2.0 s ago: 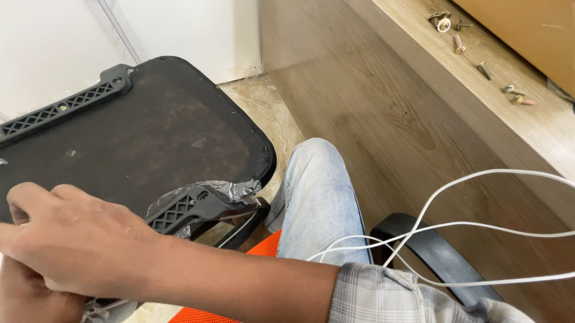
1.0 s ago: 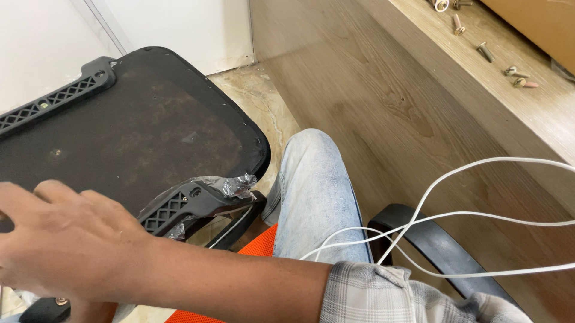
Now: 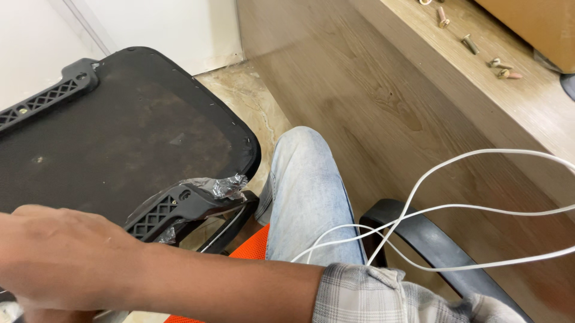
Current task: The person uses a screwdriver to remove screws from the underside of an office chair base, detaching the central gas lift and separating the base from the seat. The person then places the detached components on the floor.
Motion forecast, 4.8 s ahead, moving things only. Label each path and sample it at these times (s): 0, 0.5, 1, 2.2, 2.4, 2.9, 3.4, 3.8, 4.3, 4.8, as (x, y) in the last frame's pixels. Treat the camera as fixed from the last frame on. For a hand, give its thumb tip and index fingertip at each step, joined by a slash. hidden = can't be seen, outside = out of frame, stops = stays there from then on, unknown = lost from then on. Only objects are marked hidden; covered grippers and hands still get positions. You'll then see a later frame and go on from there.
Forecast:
dark-handled screwdriver with silver cap: hidden hidden (5, 235) outside outside outside outside outside outside outside
left hand: (65, 236)/(56, 221) (57, 238)/(48, 222) (53, 240)/(44, 224) (55, 255)/(49, 237) (44, 247)/(21, 225) (45, 251)/(31, 224) (38, 251)/(23, 238) (26, 247)/(6, 228) (29, 251)/(17, 238) (37, 244)/(12, 236)
right hand: (6, 288)/(9, 267) (2, 272)/(12, 248) (3, 282)/(17, 263) outside outside outside outside outside outside outside

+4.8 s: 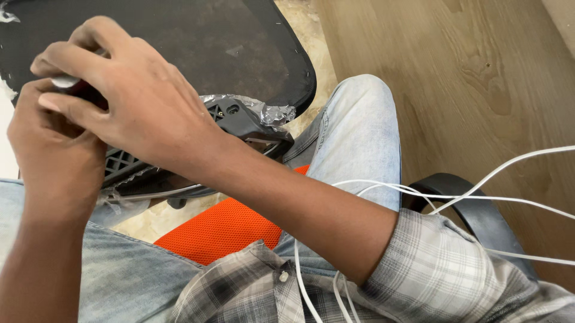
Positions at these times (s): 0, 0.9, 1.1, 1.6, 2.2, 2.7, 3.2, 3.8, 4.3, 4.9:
dark-handled screwdriver with silver cap: (68, 83) (61, 77) (58, 87) (64, 95) (43, 90) (48, 95) (43, 94) (61, 78) (62, 93) (55, 78)
left hand: (108, 103)/(87, 88) (114, 107)/(97, 84) (115, 111)/(112, 95) (102, 107)/(72, 87) (96, 111)/(86, 82) (100, 104)/(70, 83) (102, 110)/(85, 94) (101, 113)/(91, 86) (97, 109)/(85, 90) (93, 108)/(85, 83)
right hand: (57, 100)/(49, 64) (46, 95)/(43, 64) (38, 104)/(40, 68) (46, 113)/(40, 78) (45, 112)/(30, 81) (38, 106)/(28, 76) (45, 107)/(23, 77) (51, 97)/(40, 65) (54, 111)/(44, 70) (42, 89)/(27, 63)

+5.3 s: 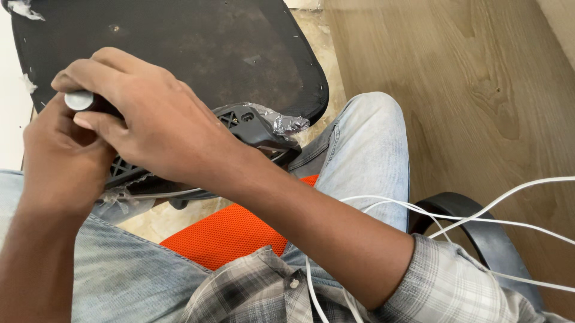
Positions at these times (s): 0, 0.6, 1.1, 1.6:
dark-handled screwdriver with silver cap: (82, 101) (84, 88) (61, 104) (85, 106)
left hand: (125, 118)/(118, 93) (123, 113)/(111, 92) (122, 104)/(102, 82) (120, 104)/(96, 82)
right hand: (68, 120)/(60, 79) (85, 111)/(70, 67) (70, 132)/(58, 96) (71, 125)/(69, 91)

